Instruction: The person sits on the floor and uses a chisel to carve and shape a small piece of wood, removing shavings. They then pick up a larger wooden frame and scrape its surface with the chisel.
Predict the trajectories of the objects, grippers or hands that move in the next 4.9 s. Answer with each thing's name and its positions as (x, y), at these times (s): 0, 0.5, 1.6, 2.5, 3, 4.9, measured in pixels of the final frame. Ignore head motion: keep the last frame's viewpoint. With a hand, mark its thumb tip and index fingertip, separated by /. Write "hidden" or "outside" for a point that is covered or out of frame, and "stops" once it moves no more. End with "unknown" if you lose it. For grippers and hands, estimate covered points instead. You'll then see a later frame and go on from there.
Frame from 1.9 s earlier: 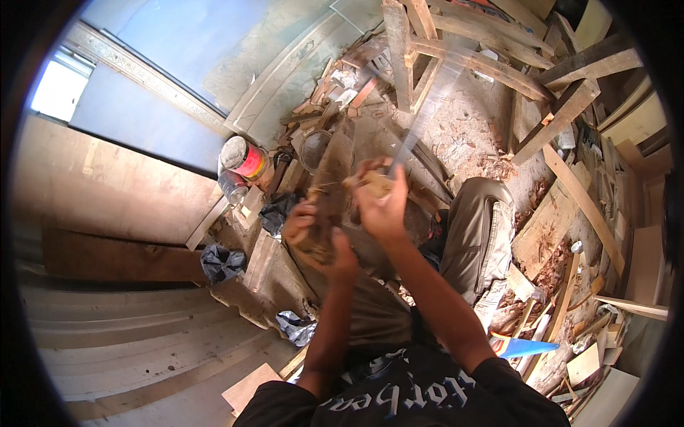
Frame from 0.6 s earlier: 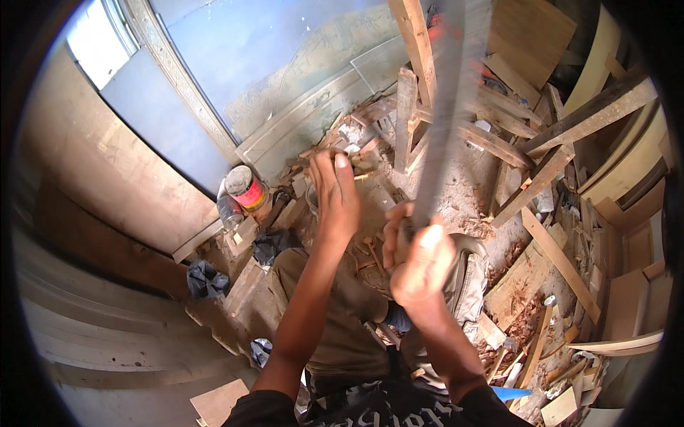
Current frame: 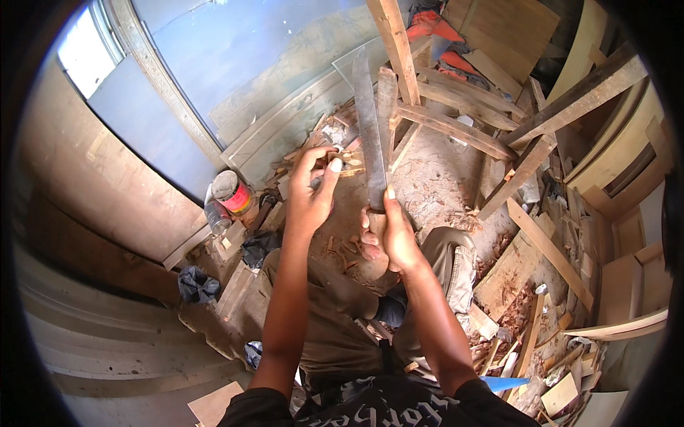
machete with wooden handle: (370, 144) hidden (348, 145) (354, 129) (377, 134) (355, 117)
splintered piece of wood: (342, 164) (345, 154) (335, 171) (344, 162) (352, 155) (321, 149)
left hand: (337, 163)/(334, 153) (344, 144)/(336, 139) (319, 158)/(317, 150) (331, 155)/(326, 148) (336, 154)/(330, 147) (305, 147)/(296, 140)
right hand: (386, 190)/(369, 225) (395, 186)/(384, 188) (359, 196)/(355, 215) (368, 186)/(367, 212) (398, 179)/(376, 217) (334, 182)/(339, 196)

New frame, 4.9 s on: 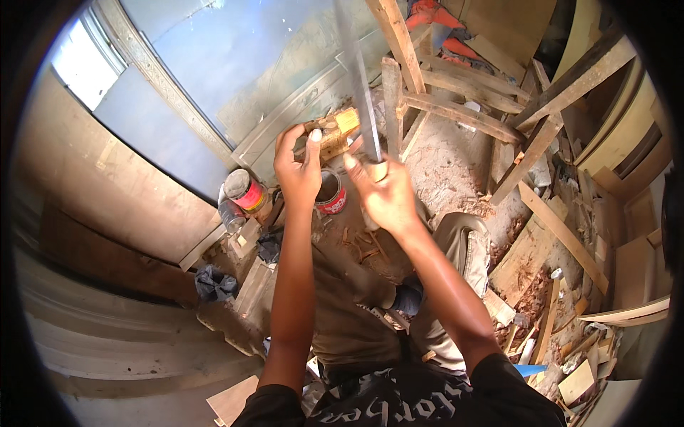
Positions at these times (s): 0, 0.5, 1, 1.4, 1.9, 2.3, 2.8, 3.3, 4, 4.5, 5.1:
machete with wooden handle: (363, 101) (346, 128) (400, 92) (345, 136) (376, 88) (360, 139) (361, 142) (382, 140) (386, 137) (413, 131) (409, 129)
splintered piece of wood: (332, 136) (344, 138) (350, 130) (347, 137) (339, 128) (355, 127) (333, 142) (336, 166) (343, 145) (336, 124) (336, 149)
left hand: (316, 135)/(306, 128) (320, 141)/(313, 131) (322, 133)/(312, 125) (318, 151)/(313, 139) (312, 130)/(302, 124) (334, 131)/(324, 118) (301, 144)/(297, 134) (309, 173)/(306, 156) (315, 146)/(312, 137) (312, 113)/(306, 111) (273, 136)/(321, 123)
right hand: (347, 166)/(353, 180) (350, 187)/(355, 190) (367, 150)/(375, 180) (352, 193)/(359, 200) (358, 140)/(363, 163) (366, 188)/(373, 190) (359, 190)/(367, 205) (364, 175)/(364, 189) (371, 189)/(370, 198) (403, 184)/(413, 200) (394, 182)/(395, 190)

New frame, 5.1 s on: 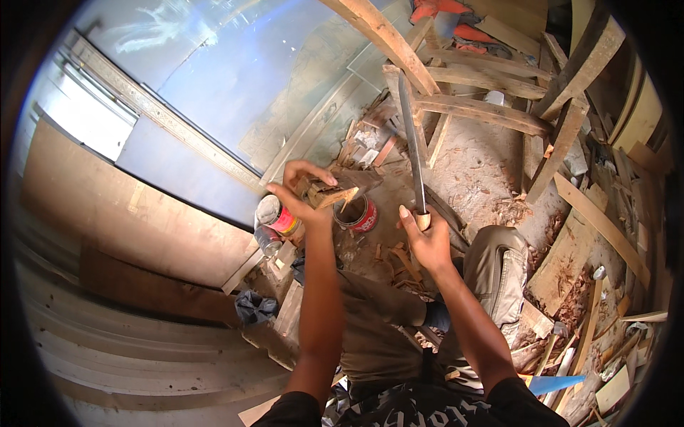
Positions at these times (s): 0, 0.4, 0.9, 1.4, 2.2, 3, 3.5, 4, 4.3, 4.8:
machete with wooden handle: (413, 149) (377, 141) (375, 123) (391, 102) (383, 82) (380, 77) (425, 0) (375, 100) outside (376, 113)
splintered piece of wood: (331, 190) (341, 171) (374, 157) (393, 152) (383, 147) (381, 136) (378, 141) (376, 147) (374, 149) (373, 160)
left hand: (265, 189)/(312, 164) (283, 149)/(347, 138) (316, 131)/(384, 125) (350, 121)/(395, 133) (365, 156)/(352, 120) (368, 133)/(352, 106) (371, 130)/(349, 101) (367, 148)/(349, 118) (368, 142)/(346, 112) (369, 165)/(346, 132)
right hand: (402, 211)/(407, 217) (383, 227)/(392, 223) (382, 207)/(394, 206) (397, 207)/(409, 207) (391, 183)/(402, 199) (392, 167)/(404, 174) (388, 138)/(404, 151) (388, 189)/(402, 223) (389, 144)/(406, 161) (386, 208)/(399, 231)

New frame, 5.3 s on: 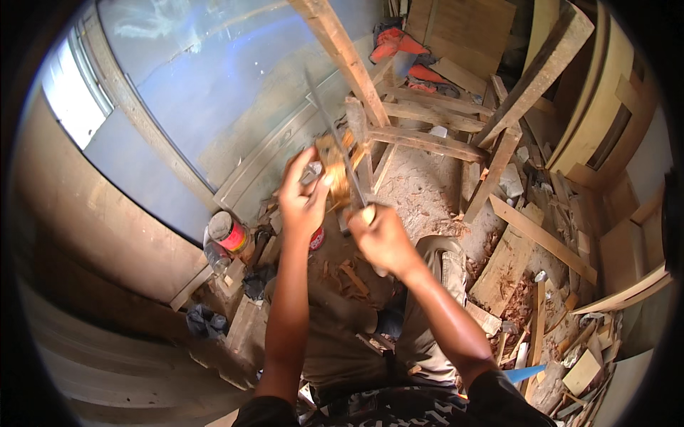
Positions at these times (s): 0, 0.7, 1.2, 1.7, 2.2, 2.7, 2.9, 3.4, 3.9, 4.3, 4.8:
machete with wooden handle: (340, 149) (340, 210) (325, 159) (307, 194) (422, 132) (308, 187) (425, 110) (316, 193) (329, 206) (322, 189) (306, 211)
splintered piece of wood: (335, 171) (304, 199) (304, 203) (299, 214) (313, 196) (302, 207) (305, 193) (312, 213) (325, 200) (317, 210) (305, 217)
left hand: (330, 178)/(312, 151) (300, 212)/(278, 184) (299, 218)/(278, 190) (299, 226)/(278, 194) (301, 200)/(286, 172) (300, 218)/(285, 184) (296, 198)/(281, 164) (307, 227)/(291, 195) (319, 215)/(304, 181) (311, 223)/(295, 190) (292, 238)/(271, 206)
right hand: (354, 217)/(357, 226) (334, 240)/(336, 237) (334, 237)/(339, 241) (329, 262)/(338, 272) (348, 211)/(354, 225) (327, 259)/(338, 270) (359, 177)/(361, 203) (330, 267)/(338, 274) (340, 250)/(345, 259) (331, 260)/(337, 267) (327, 270)/(332, 273)

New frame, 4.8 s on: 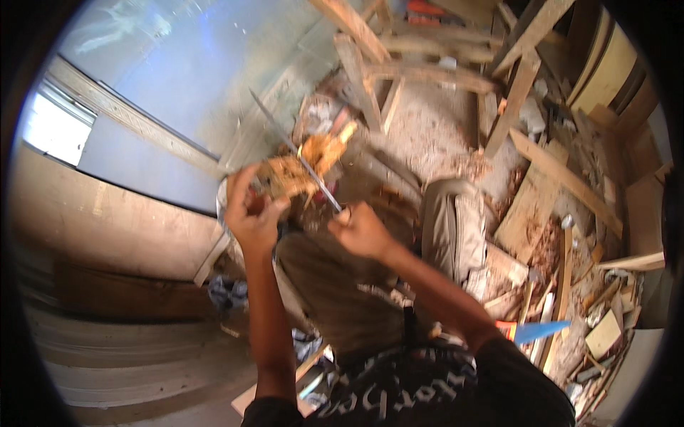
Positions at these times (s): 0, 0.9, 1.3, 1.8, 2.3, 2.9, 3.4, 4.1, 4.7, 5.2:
machete with wooden handle: (303, 162) (309, 151) (440, 77) (324, 150) (347, 131) (282, 187) (269, 189) (276, 179) (301, 189) (319, 170)
splintered piece of wood: (297, 171) (290, 165) (287, 148) (273, 176) (269, 211) (253, 206) (278, 208) (286, 208) (293, 212) (270, 207)
left hand: (285, 197)/(256, 166) (281, 179)/(258, 148) (277, 164)/(250, 133) (260, 199)/(230, 168) (234, 258)/(216, 216) (203, 256)/(193, 228) (255, 244)/(239, 230) (259, 245)/(242, 230) (257, 244)/(243, 230) (231, 238)/(217, 236)
right hand: (334, 224)/(341, 227) (329, 219)/(340, 229) (333, 174)/(336, 180) (333, 211)/(351, 224) (325, 173)/(329, 182) (304, 224)/(313, 219) (325, 240)/(336, 239) (322, 227)/(330, 244) (340, 215)/(351, 235) (348, 214)/(354, 234)

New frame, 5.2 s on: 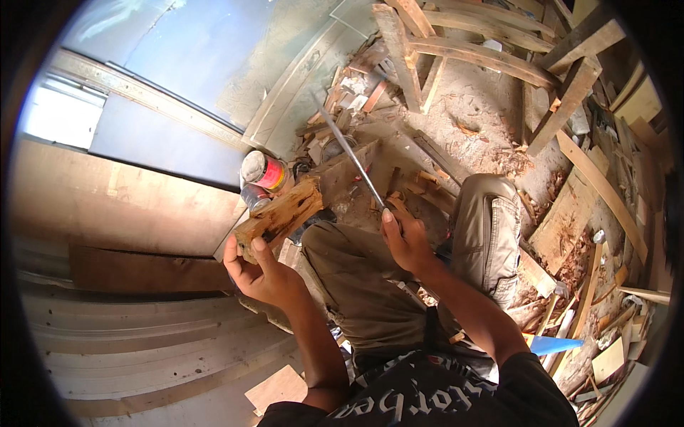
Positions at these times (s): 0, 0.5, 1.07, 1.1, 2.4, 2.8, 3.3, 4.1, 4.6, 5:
machete with wooden handle: (355, 160) (285, 198) (287, 189) (286, 182) (359, 147) (363, 140) (298, 183) (277, 164) (228, 158) (304, 147)
splintered piece of wood: (297, 205) (295, 214) (296, 216) (295, 210) (303, 210) (303, 214) (305, 213) (314, 184) (324, 172) (319, 182)
left hand: (252, 242)/(236, 236) (253, 247)/(237, 240) (259, 234)/(244, 227) (260, 233)/(243, 226) (275, 247)/(253, 239) (277, 246)/(240, 237) (270, 254)/(248, 228) (284, 220)/(267, 202) (292, 204)/(275, 185) (280, 214)/(264, 198)
right hand: (385, 214)/(389, 234) (335, 237)/(349, 237) (325, 234)/(344, 233) (334, 228)/(352, 228) (361, 206)/(365, 223) (354, 208)/(363, 214) (344, 239)/(350, 243) (346, 226)/(357, 223) (339, 260)/(344, 248) (356, 213)/(368, 233)

